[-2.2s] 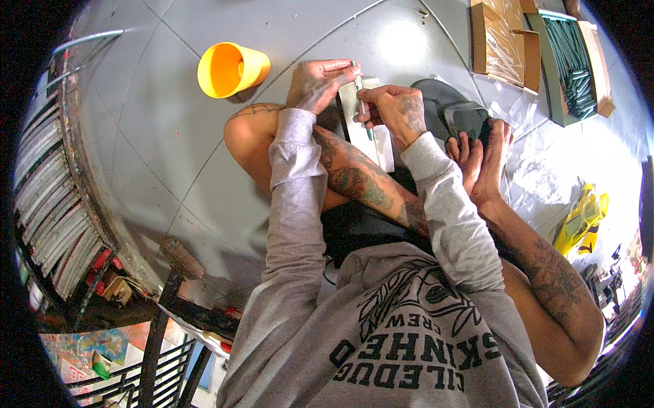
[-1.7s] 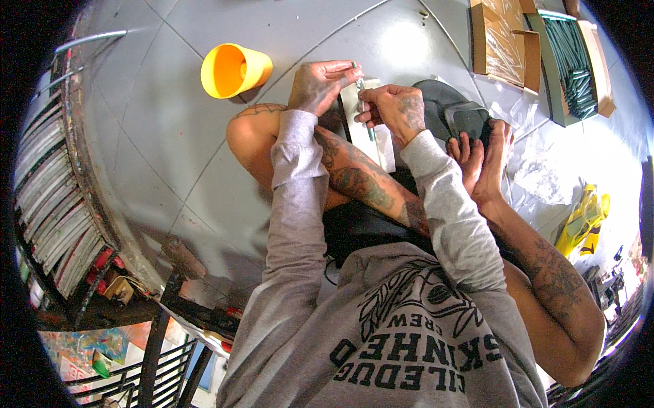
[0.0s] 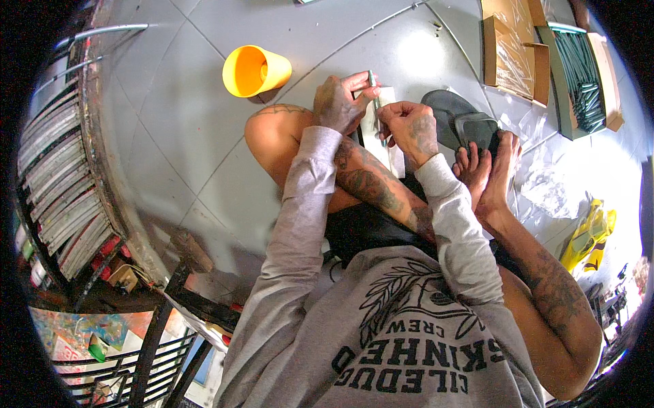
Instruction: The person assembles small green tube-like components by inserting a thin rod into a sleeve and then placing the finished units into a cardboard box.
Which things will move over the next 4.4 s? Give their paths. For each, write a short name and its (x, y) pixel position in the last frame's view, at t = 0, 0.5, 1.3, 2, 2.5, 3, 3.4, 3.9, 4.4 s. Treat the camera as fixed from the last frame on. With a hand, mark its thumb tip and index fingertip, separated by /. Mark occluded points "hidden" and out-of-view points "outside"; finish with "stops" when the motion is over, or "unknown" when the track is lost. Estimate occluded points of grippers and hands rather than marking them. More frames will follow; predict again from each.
left hand: (385, 91)/(373, 78) (379, 91)/(370, 79) (382, 91)/(374, 81) (384, 103)/(378, 86) (383, 103)/(377, 87) (386, 101)/(379, 83) (387, 102)/(379, 83) (389, 101)/(385, 83) (389, 102)/(385, 83)
right hand: (382, 109)/(383, 115) (383, 119)/(383, 126) (384, 123)/(386, 135) (383, 123)/(386, 135) (385, 118)/(383, 128) (385, 124)/(388, 135) (385, 128)/(388, 138) (384, 130)/(387, 139) (385, 134)/(390, 146)

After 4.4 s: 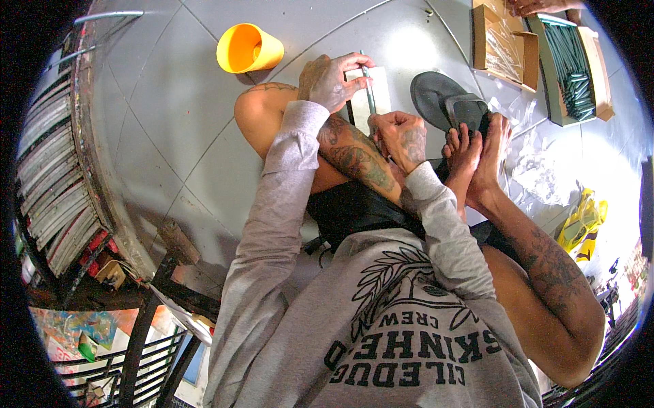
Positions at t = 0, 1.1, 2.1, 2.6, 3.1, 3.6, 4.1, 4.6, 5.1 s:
left hand: (380, 82)/(376, 65) (377, 82)/(371, 67) (378, 92)/(372, 69) (373, 93)/(368, 71) (375, 93)/(372, 71) (376, 93)/(370, 70) (377, 92)/(373, 71) (357, 83)/(357, 68) (366, 99)/(357, 89)
right hand: (376, 116)/(380, 128) (379, 105)/(390, 103) (374, 112)/(383, 124) (377, 115)/(382, 127) (378, 117)/(382, 128) (379, 123)/(382, 129) (380, 122)/(383, 129) (376, 115)/(382, 123) (374, 113)/(381, 123)

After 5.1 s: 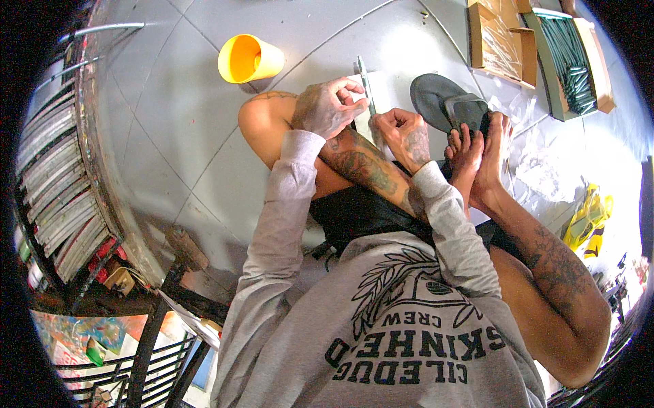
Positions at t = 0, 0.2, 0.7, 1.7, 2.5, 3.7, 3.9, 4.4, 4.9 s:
left hand: (367, 103)/(358, 94) (370, 103)/(362, 97) (374, 102)/(372, 100) (360, 98)/(360, 92) (359, 97)/(361, 94) (359, 94)/(361, 91) (358, 94)/(360, 91) (361, 94)/(361, 92) (362, 97)/(366, 94)
right hand: (376, 117)/(383, 127) (377, 117)/(382, 127) (375, 118)/(382, 128) (377, 125)/(380, 132) (379, 131)/(382, 137) (385, 135)/(389, 147) (385, 135)/(390, 148) stops

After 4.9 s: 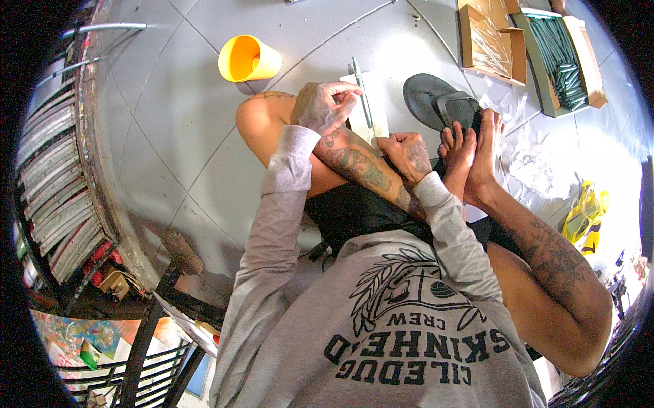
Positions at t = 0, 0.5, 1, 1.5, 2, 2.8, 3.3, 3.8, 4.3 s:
green pen with white print: (363, 93) (364, 92) (363, 92) (363, 92) (365, 91) (365, 91) (366, 91) (369, 87) (359, 73)
left hand: (356, 97)/(360, 94) (362, 84)/(355, 79) (370, 95)/(346, 92) (372, 96)/(346, 94) (377, 97)/(344, 94) (378, 95)/(346, 94) (379, 99)/(348, 92) (379, 115)/(349, 102) (356, 95)/(341, 83)
right hand: (378, 139)/(386, 151) (392, 144)/(398, 153) (399, 153)/(397, 150) (401, 148)/(410, 140) (378, 118)/(376, 106) (379, 119)/(376, 111) (377, 122)/(374, 116) (368, 55)/(379, 50) (344, 32)/(349, 35)

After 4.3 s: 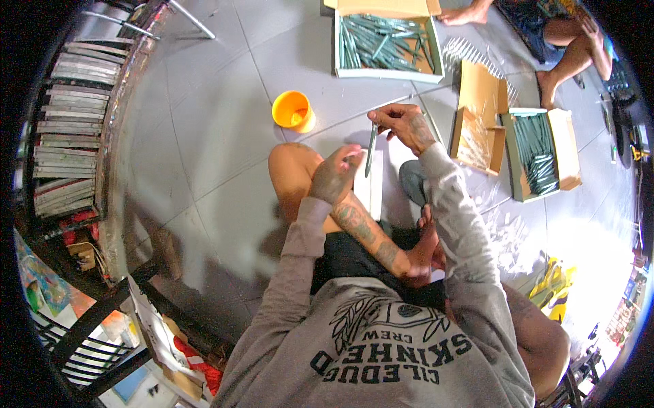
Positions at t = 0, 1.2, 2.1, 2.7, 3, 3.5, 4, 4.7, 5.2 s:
green pen with white print: (371, 149) (420, 110) (438, 102) (429, 90) (447, 79) (405, 127) (334, 69) (290, 111) (316, 89)
left hand: (364, 165)/(354, 154) (409, 179)/(421, 174) (423, 203)/(437, 185) (430, 218)/(436, 183) (428, 209)/(435, 192) (395, 242)/(394, 239) (412, 242)/(409, 214) (371, 193)/(352, 155) (370, 192)/(367, 158)
right hand: (369, 115)/(371, 118) (427, 60)/(418, 82) (432, 108)/(425, 97) (443, 36)/(415, 118) (463, 52)/(415, 77) (434, 75)/(393, 138) (420, 214)/(395, 95) (385, 209)/(393, 147) (361, 125)/(385, 54)

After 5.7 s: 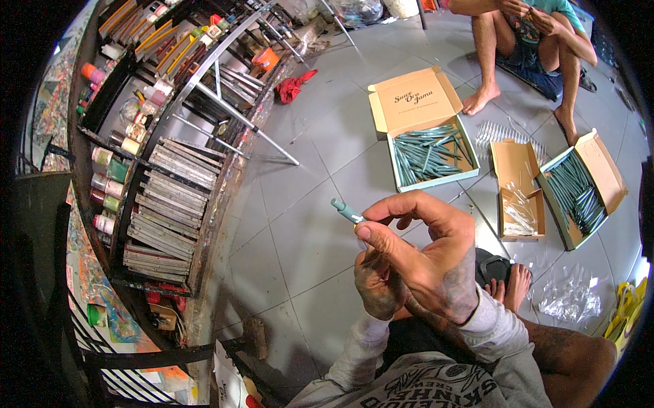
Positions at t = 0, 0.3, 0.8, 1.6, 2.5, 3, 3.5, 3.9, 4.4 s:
green pen with white print: (361, 222) (361, 224) (366, 226) (377, 230) (382, 231) (381, 229) (370, 225) (363, 223) (349, 224)
left hand: (411, 262)/(409, 250) (407, 258)/(405, 246) (402, 262)/(397, 262) (406, 264)/(406, 261) (403, 285)/(411, 286) (394, 293)/(405, 299) (388, 287)/(400, 290) (381, 286)/(397, 289) (372, 285)/(389, 287)
right hand: (364, 233)/(375, 219) (361, 233)/(371, 221) (370, 230)/(372, 216) (383, 222)/(384, 210) (388, 207)/(390, 199) (388, 213)/(388, 203) (383, 225)/(383, 218) (380, 235)/(381, 227) (373, 255)/(374, 247)

